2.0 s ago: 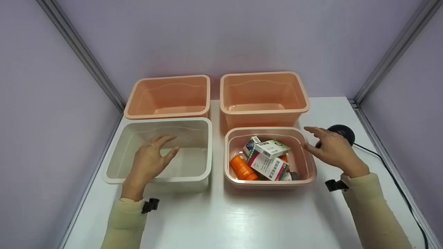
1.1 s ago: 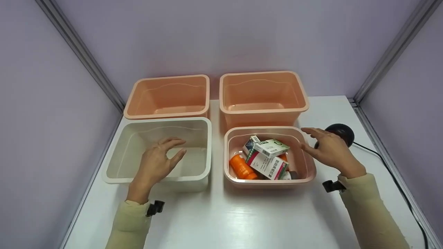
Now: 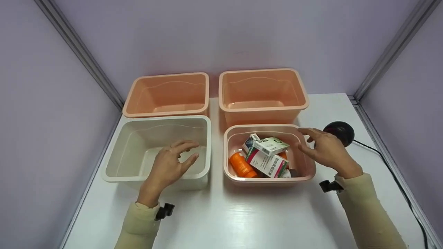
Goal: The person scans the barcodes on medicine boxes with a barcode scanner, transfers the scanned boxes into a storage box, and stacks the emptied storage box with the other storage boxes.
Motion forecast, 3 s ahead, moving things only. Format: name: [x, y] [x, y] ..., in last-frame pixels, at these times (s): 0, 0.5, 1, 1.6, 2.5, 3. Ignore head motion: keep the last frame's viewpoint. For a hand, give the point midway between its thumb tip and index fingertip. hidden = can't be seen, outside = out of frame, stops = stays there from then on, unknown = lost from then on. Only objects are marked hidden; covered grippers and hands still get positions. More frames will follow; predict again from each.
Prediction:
left hand: [201, 150] [207, 153] [214, 155] [223, 159] [236, 168] [239, 172]
right hand: [296, 136] [293, 137] [291, 140] [287, 143] [281, 145] [278, 147]

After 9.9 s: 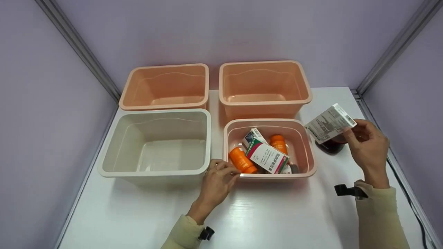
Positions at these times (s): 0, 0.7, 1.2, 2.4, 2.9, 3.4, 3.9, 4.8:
small white and green medicine box: [330, 124] [338, 132] [337, 138] [339, 144] [340, 146] [336, 147] [332, 147] [329, 152]
right hand: [345, 124] [353, 132] [351, 138] [351, 143] [352, 144] [348, 144] [345, 143] [340, 143]

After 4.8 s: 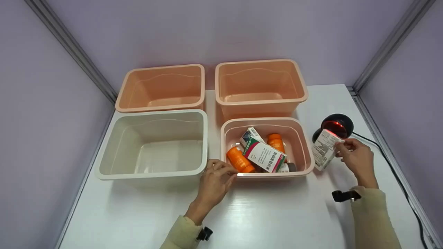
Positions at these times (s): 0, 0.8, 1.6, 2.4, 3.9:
small white and green medicine box: [326, 149] [325, 151] [327, 149] [331, 139] [324, 112]
right hand: [337, 140] [335, 140] [338, 138] [343, 130] [337, 103]

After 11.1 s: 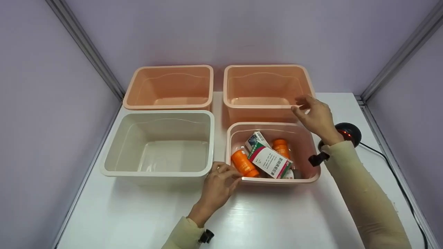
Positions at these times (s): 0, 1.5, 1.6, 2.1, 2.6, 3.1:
right hand: [293, 103] [294, 126] [294, 128] [289, 138] [287, 149] [284, 156]

